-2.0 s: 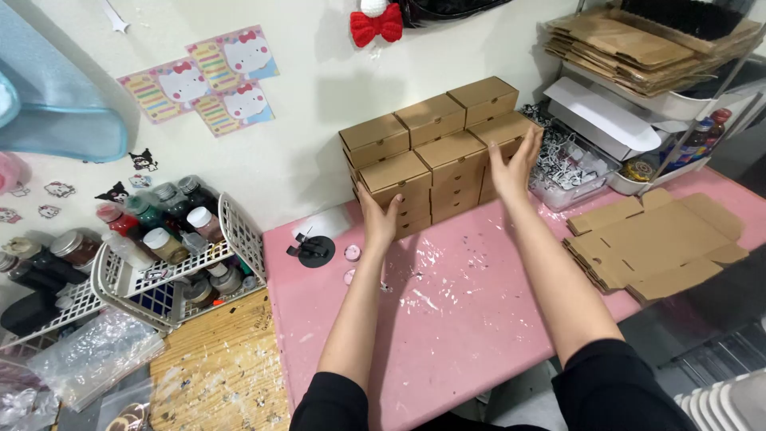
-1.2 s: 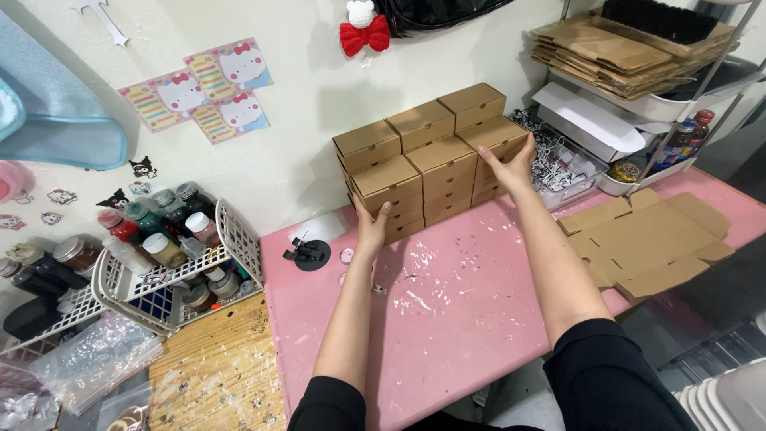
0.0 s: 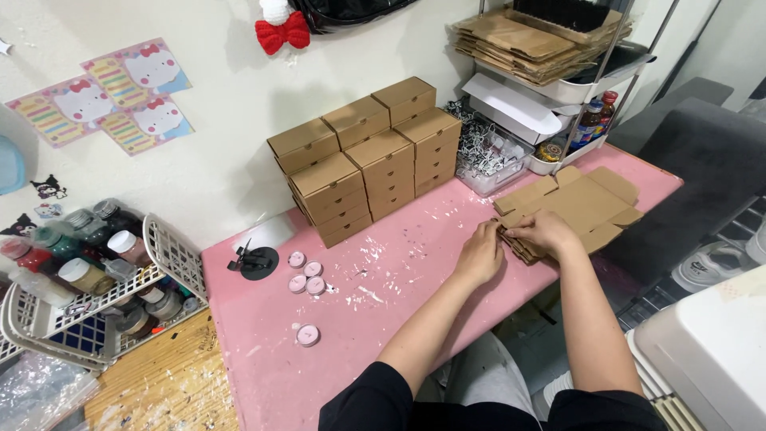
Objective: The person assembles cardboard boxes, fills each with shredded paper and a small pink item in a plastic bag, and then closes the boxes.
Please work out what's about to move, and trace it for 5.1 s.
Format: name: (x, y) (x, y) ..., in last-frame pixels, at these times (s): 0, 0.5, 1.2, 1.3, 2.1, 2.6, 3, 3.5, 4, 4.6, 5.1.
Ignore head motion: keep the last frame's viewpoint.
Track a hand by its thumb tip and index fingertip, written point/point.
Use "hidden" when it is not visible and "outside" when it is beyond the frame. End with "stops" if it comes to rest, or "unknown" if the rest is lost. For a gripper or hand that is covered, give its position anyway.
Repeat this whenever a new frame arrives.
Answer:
brown cardboard mailer box: (574, 210) (576, 193) (372, 226) (364, 221) (417, 244) (411, 248) (419, 241) (406, 237) (415, 253) (431, 267) (441, 274)
left hand: (500, 247)/(495, 223) (507, 255)/(510, 239) (359, 255)/(323, 215) (341, 251)/(318, 217) (400, 326)/(371, 218) (377, 239)/(386, 229) (383, 266)/(373, 226) (390, 266)/(362, 232) (400, 285)/(393, 260) (404, 292)/(380, 265) (476, 220)/(462, 203)
right hand: (509, 236)/(514, 231) (544, 205)/(546, 201) (438, 296)/(469, 232) (464, 259)/(467, 206) (449, 252)/(450, 211) (459, 263)/(443, 212) (466, 266)/(446, 227) (424, 266)/(439, 223) (433, 278)/(431, 252) (443, 281)/(454, 246) (483, 177)/(503, 147)

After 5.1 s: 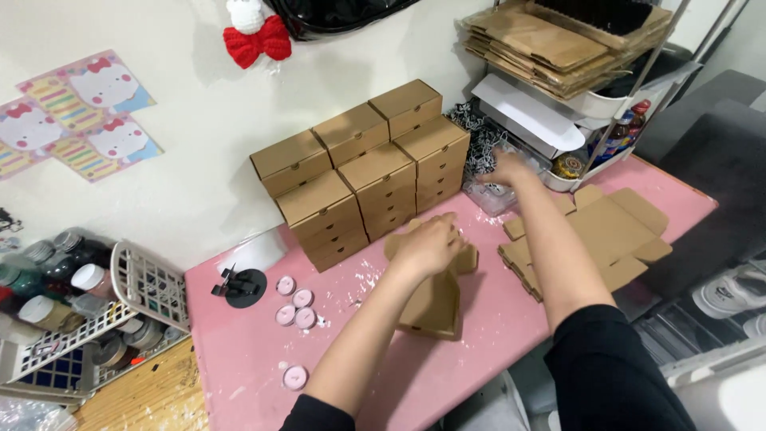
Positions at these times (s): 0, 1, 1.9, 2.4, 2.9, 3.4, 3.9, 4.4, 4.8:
brown cardboard mailer box: (433, 287) (433, 287) (433, 287) (433, 287) (433, 287) (433, 287) (433, 287) (456, 283) (455, 288)
bunch of black and white shredded paper: hidden (485, 163) (387, 248) (426, 292) (419, 309) (420, 306) (419, 311) (454, 311) (454, 311)
small scrap of shredded paper: hidden hidden hidden hidden (375, 246) (375, 246) (375, 246) (379, 239) (382, 233)
left hand: (464, 239)/(450, 218) (494, 181)/(478, 139) (383, 259)/(391, 251) (402, 309)/(422, 279) (391, 283)/(390, 271) (372, 281)/(374, 264) (369, 282)/(363, 274) (384, 257)/(385, 241) (372, 231)/(376, 227)
right hand: (477, 179)/(499, 146) (484, 170)/(486, 153) (478, 179)/(476, 184) (496, 185)/(503, 174) (436, 311)/(430, 295) (433, 284)/(429, 265) (434, 310)/(428, 298) (480, 289)/(484, 264) (483, 297)/(485, 279)

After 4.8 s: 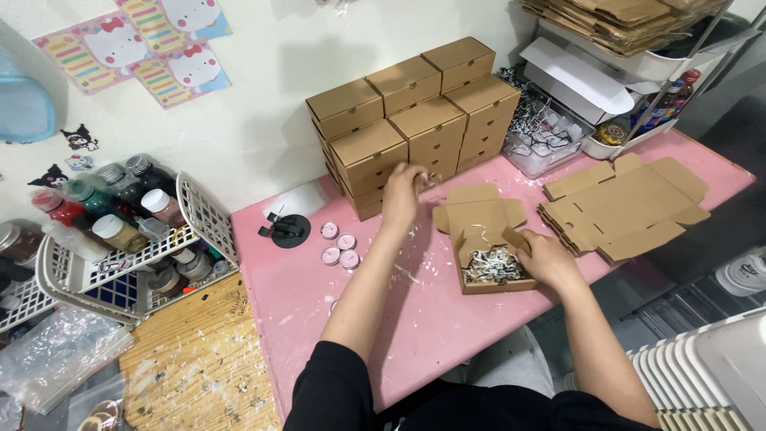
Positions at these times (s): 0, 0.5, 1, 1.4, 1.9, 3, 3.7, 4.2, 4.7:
brown cardboard mailer box: (488, 245) (460, 247) (461, 243) (454, 239) stops
bunch of black and white shredded paper: (492, 265) (461, 265) (462, 258) (445, 257) stops
small clear plastic bag: hidden hidden hidden hidden (321, 198) (403, 228) (422, 256) (430, 263) (421, 265)
left hand: (419, 179)/(423, 175) (442, 249)/(453, 249) (443, 264)/(449, 246) (306, 204)/(304, 201) (323, 197)/(321, 199) (400, 241)/(387, 211) (428, 243)/(420, 217) (433, 253)/(430, 241) (420, 249)/(420, 242)
right hand: (518, 252)/(520, 238) (484, 245)/(485, 236) (486, 244)/(488, 221) (449, 287)/(445, 262) (444, 250)/(449, 217) (419, 238)/(417, 217) (455, 249)/(453, 232) (448, 256)/(449, 242) (438, 254)/(434, 224)

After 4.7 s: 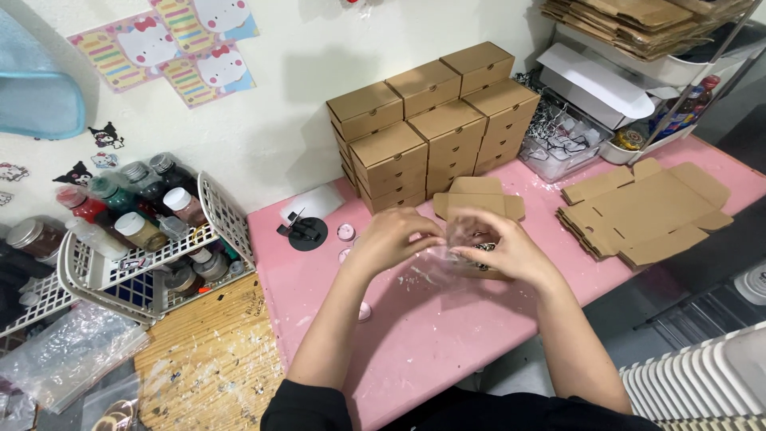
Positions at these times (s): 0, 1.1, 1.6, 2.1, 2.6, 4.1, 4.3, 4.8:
brown cardboard mailer box: (478, 225) (478, 225) (478, 225) (478, 225) (478, 225) (496, 240) (482, 227) (476, 229)
small clear plastic bag: (440, 263) (428, 232) (434, 254) (439, 249) (474, 214) (482, 235) stops
pink tealight candle: (364, 311) (395, 273) (439, 225) (440, 257) (479, 224) (487, 241) (487, 241) hidden
left hand: (440, 247)/(440, 240) (421, 234)/(417, 229) (431, 254)/(433, 246) (439, 248)/(438, 237) (439, 218)/(432, 195) (475, 278)/(439, 216) (468, 264)/(424, 203) (463, 257)/(432, 215)
right hand: (458, 253)/(454, 223) (398, 291)/(391, 260) (460, 228)/(432, 212) (468, 227)/(440, 215) (502, 226)/(498, 224) (520, 227)/(532, 212) (500, 230)/(500, 220) (500, 233)/(501, 213)

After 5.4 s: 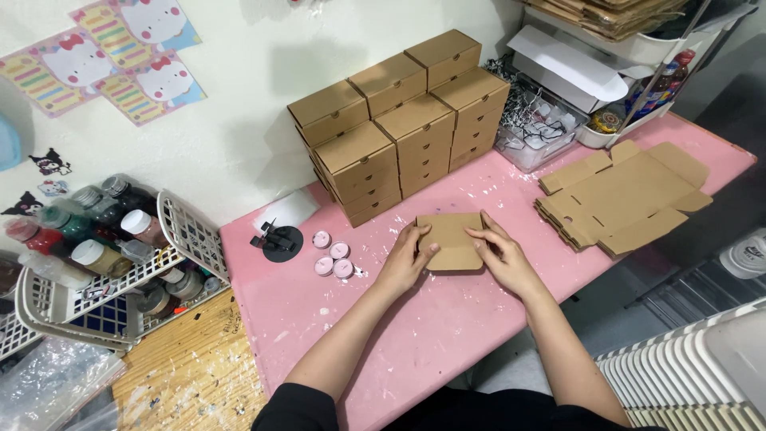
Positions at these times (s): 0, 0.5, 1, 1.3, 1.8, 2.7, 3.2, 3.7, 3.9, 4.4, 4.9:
brown cardboard mailer box: (451, 242) (452, 242) (452, 242) (451, 242) (459, 214) (471, 79) stops
brown cardboard mailer box: (624, 195) (624, 195) (624, 195) (624, 195) (624, 195) (624, 195) (637, 196) (620, 198) (625, 182) (476, 179) (401, 202)
left hand: (435, 243)/(425, 225) (447, 270)/(430, 220) (442, 254)/(422, 221) (443, 269)/(425, 226) (452, 248)/(430, 209) (453, 139)/(447, 105) (508, 209)/(511, 184) (540, 240)/(546, 215) (547, 245)/(546, 228) (457, 252)/(423, 153) (349, 224)/(343, 184)
right hand: (474, 248)/(467, 230) (461, 267)/(470, 225) (465, 252)/(471, 226) (462, 266)/(470, 231) (455, 252)/(476, 205) (484, 98)/(493, 59) (549, 197)/(549, 179) (553, 209)/(557, 206) (574, 195)/(579, 195) (492, 278)/(477, 269) (479, 242)/(500, 191)

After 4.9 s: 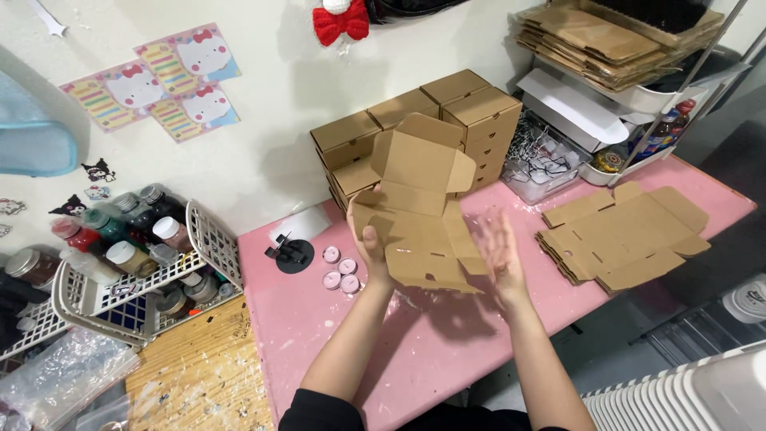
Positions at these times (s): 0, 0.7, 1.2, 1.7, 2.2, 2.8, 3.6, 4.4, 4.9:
brown cardboard mailer box: (419, 213) (465, 220) (496, 250) (500, 224) (494, 234) (479, 247) (471, 217) stops
bunch of black and white shredded paper: hidden hidden hidden hidden hidden hidden (529, 140) (547, 148) (498, 133)
left hand: (370, 230)/(365, 194) (427, 238)/(404, 195) (463, 330)/(461, 217) (465, 260)/(438, 225) (454, 269)/(453, 252) (443, 240)/(440, 221) (479, 258)/(470, 228) (541, 145)/(548, 131) (477, 140)/(495, 119)
right hand: (489, 256)/(511, 210) (525, 260)/(522, 199) (519, 264)/(536, 231) (500, 270)/(535, 230) (496, 284)/(524, 254) (543, 199)/(556, 180) (541, 138)/(540, 130) (541, 167)/(539, 131) (554, 163)/(549, 150)

